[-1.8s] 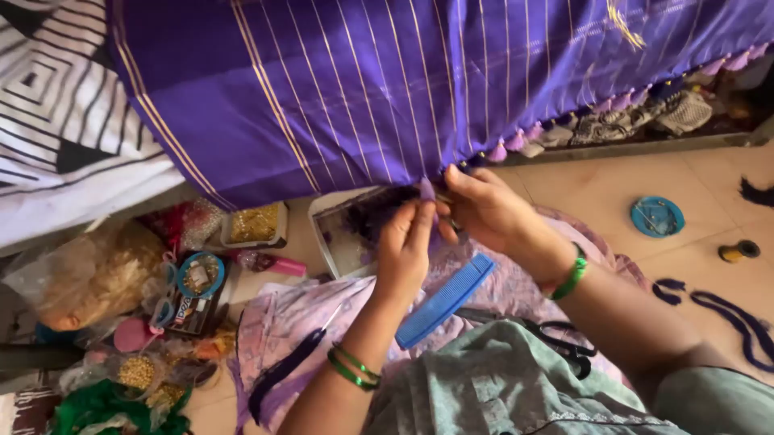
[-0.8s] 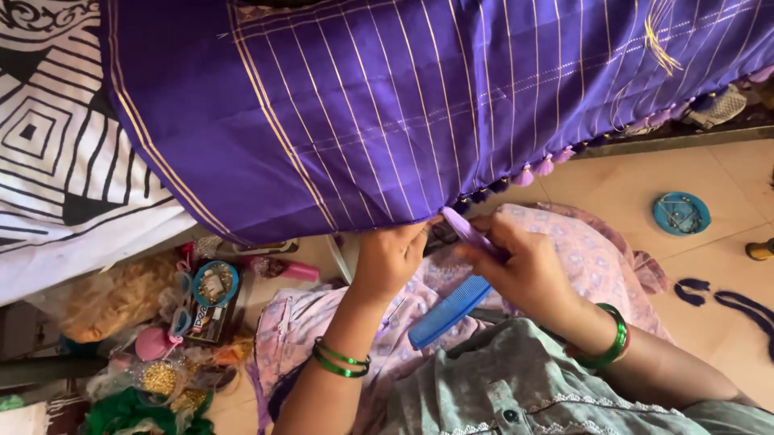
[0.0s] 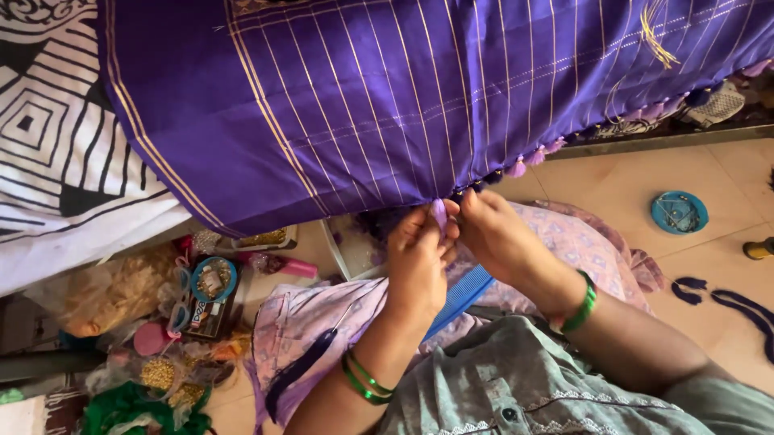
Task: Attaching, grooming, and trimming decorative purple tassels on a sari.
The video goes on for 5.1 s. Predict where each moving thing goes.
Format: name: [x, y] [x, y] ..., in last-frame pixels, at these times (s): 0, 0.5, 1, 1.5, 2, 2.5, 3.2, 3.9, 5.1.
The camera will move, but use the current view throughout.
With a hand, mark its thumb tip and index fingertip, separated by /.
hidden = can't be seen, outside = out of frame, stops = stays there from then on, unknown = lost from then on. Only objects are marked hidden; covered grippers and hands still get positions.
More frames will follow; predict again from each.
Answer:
blue comb: [460, 296] [460, 296] [455, 302] [521, 213] [540, 199] [512, 210] [515, 283] [448, 310] [437, 314]
lilac tassel thread bundle: [440, 215] [442, 252] [432, 224] [442, 246] [439, 235] [433, 242] [439, 244] [450, 249] [437, 229]
left hand: [440, 210]/[451, 212] [445, 206]/[442, 190] [436, 192]/[443, 197] [437, 187]/[444, 196] [435, 187]/[443, 197] [431, 192]/[436, 194] [437, 191]/[443, 191] [446, 220]/[431, 207] [437, 200]/[443, 203]
right hand: [469, 195]/[449, 209] [458, 232]/[470, 222] [464, 318]/[440, 304] [501, 207]/[466, 213] [511, 195]/[475, 220] [504, 211]/[469, 203] [510, 298]/[488, 301] [459, 214]/[454, 219] [459, 269]/[449, 267]

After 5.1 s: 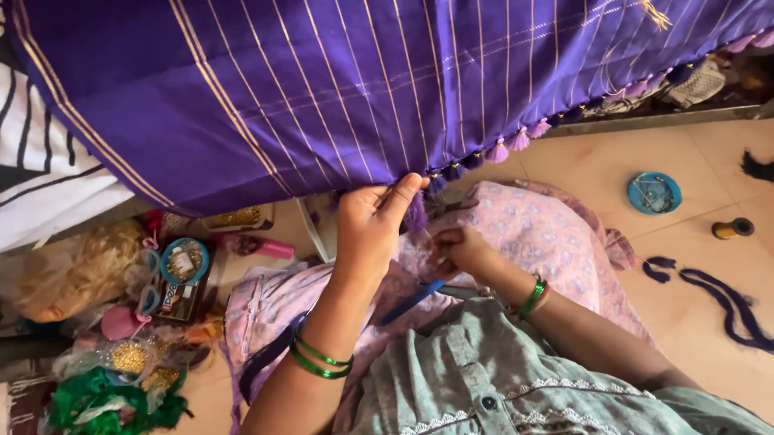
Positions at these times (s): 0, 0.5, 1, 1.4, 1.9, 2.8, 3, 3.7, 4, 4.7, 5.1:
lilac tassel thread bundle: [416, 211] [410, 214] [414, 216] [414, 222] [431, 215] [433, 203] [433, 199] [428, 203] [433, 204] [429, 206] [426, 208]
short gold thread strand: hidden hidden hidden [648, 76] [458, 206] [452, 195] [461, 189] [449, 209] [445, 216] [423, 229] [453, 267]
left hand: [415, 180]/[422, 183] [417, 182]/[419, 180] [421, 190]/[418, 180] [425, 188]/[425, 181] [418, 185]/[426, 185] [421, 186]/[429, 182] [421, 185]/[427, 184] [422, 184]/[434, 184] [432, 186]/[443, 188] [427, 186]/[438, 185] [421, 186]/[433, 188]
right hand: [439, 251]/[429, 249] [660, 84]/[643, 84] unknown

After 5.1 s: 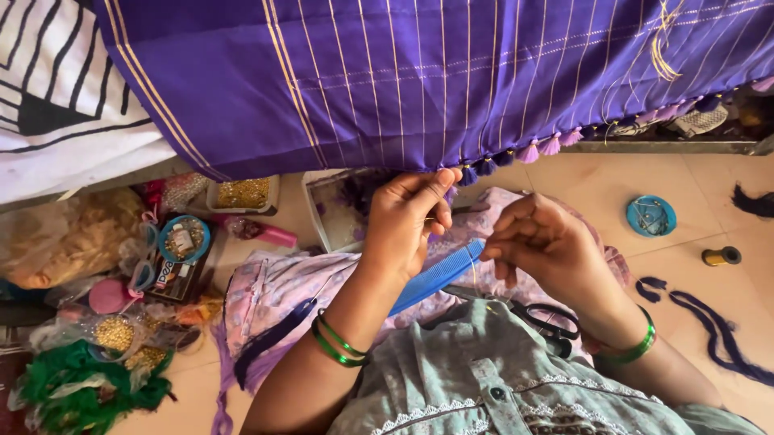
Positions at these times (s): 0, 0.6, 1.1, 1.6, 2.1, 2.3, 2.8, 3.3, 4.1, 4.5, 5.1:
lilac tassel thread bundle: [449, 197] [438, 205] [429, 212] [421, 216] [413, 220] [421, 207] [438, 177] [417, 218] [430, 209] [423, 209] [436, 206]
short gold thread strand: [469, 257] [446, 224] [443, 175] [441, 174] [440, 174] [440, 173] [439, 171] [433, 175] [431, 171] [431, 172] [432, 177]
left hand: [447, 175]/[457, 178] [451, 178]/[452, 185] [444, 182]/[447, 184] [425, 178]/[423, 163] [425, 183]/[427, 178] [423, 181]/[422, 179] [434, 180]/[433, 184] [426, 182]/[426, 177] [426, 183]/[422, 177] [416, 173]/[412, 178] [440, 190]/[431, 190]
right hand: [497, 250]/[501, 228] [468, 230]/[464, 214] [454, 166]/[432, 157] [430, 147]/[417, 142] [470, 178]/[464, 172] [457, 189]/[438, 179] [447, 164]/[440, 152] [473, 190]/[445, 182] [447, 171]/[447, 167] [445, 173]/[441, 176] [441, 175]/[442, 173]

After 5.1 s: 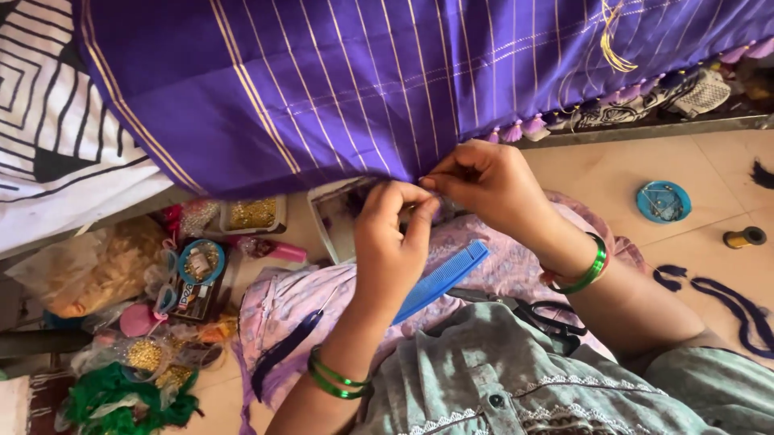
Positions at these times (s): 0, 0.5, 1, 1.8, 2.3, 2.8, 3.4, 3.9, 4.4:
short gold thread strand: [423, 186] [431, 184] [434, 188] [439, 193] [433, 176] [431, 184] [415, 177] [434, 189] [399, 171]
left hand: [431, 198]/[423, 199] [433, 201]/[431, 195] [420, 199]/[419, 200] [445, 210]/[437, 200] [407, 194]/[428, 159] [401, 193]/[411, 173] [399, 173]/[390, 183] [425, 185]/[425, 178] [412, 194]/[411, 191]
right hand: [432, 183]/[434, 180] [466, 196]/[442, 183] [446, 201]/[425, 180] [446, 167]/[452, 157] [454, 194]/[449, 184] [460, 193]/[456, 184] [461, 188]/[428, 185] [456, 197]/[445, 188] [433, 183]/[424, 167]

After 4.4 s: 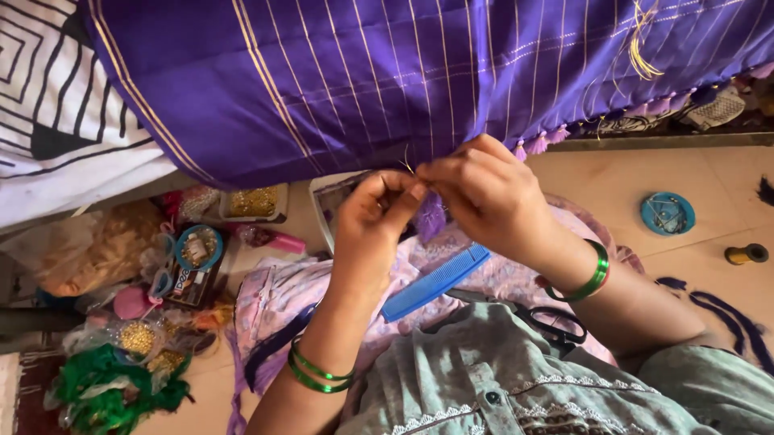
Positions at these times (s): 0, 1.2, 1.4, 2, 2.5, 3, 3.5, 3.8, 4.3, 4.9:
black-handled scissors: [520, 311] [520, 311] [520, 311] [520, 306] [543, 278] [599, 273] [550, 231] [543, 218] [542, 220] [582, 185]
lilac tassel thread bundle: [431, 215] [431, 215] [431, 215] [431, 215] [431, 215] [439, 206] [446, 229] [442, 229] [444, 228] [424, 193]
short gold thread strand: [409, 167] [440, 176] [440, 176] [428, 168] [428, 168] [444, 181] [424, 179] [420, 181] [423, 184] hidden
left hand: [420, 192]/[419, 189] [416, 164]/[412, 168] [421, 186]/[417, 188] [426, 187]/[420, 185] [429, 191]/[420, 194] [447, 200]/[438, 197] [412, 194]/[411, 197] [410, 194]/[409, 196] [412, 197]/[410, 199] [427, 142]/[425, 153]
right hand: [443, 181]/[435, 165] [475, 179]/[484, 174] [467, 196]/[471, 189] [553, 335]/[541, 313] [603, 292]/[578, 271] [626, 307]/[611, 289] [589, 280]/[580, 265] [574, 260]/[574, 249] [574, 265]/[575, 253] [609, 241]/[612, 199]

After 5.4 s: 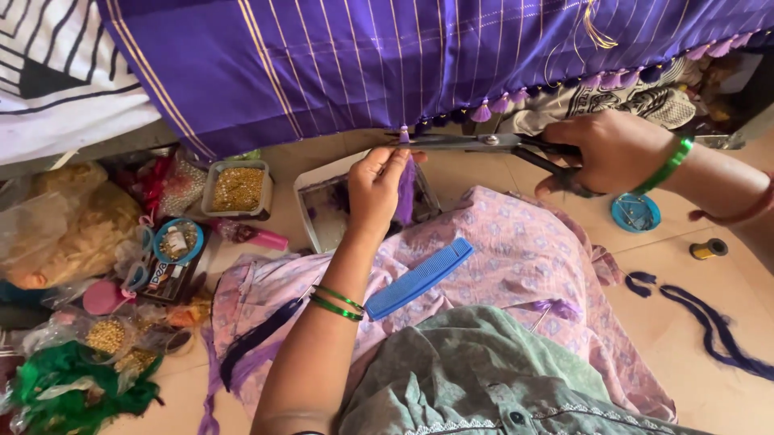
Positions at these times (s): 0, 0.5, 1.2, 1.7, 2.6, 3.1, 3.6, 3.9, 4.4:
black-handled scissors: [502, 141] [494, 144] [520, 247] [523, 245] [523, 245] [523, 245] [523, 245] [523, 245] [511, 256]
lilac tassel thread bundle: [405, 187] [402, 195] [361, 295] [361, 287] [663, 186] [697, 218] [499, 165] [338, 272] [348, 288]
needle with small lilac tuft: [558, 308] [558, 308] [558, 308] [559, 304] [562, 297] [489, 266] [334, 286] hidden hidden
left hand: [404, 150]/[415, 153] [400, 154]/[410, 154] [356, 328]/[370, 335] [336, 300]/[350, 305] [543, 308]/[536, 303] [476, 282]/[473, 285] [287, 337]/[282, 329] [375, 296]/[375, 276] [319, 273]/[321, 265]
right hand: [539, 202]/[557, 154] [529, 192]/[539, 160] [555, 258]/[540, 251] [381, 266]/[372, 261] [747, 171]/[743, 175] [743, 209]/[738, 197] [535, 149]/[511, 146] [386, 294]/[377, 283] [512, 270]/[506, 253]

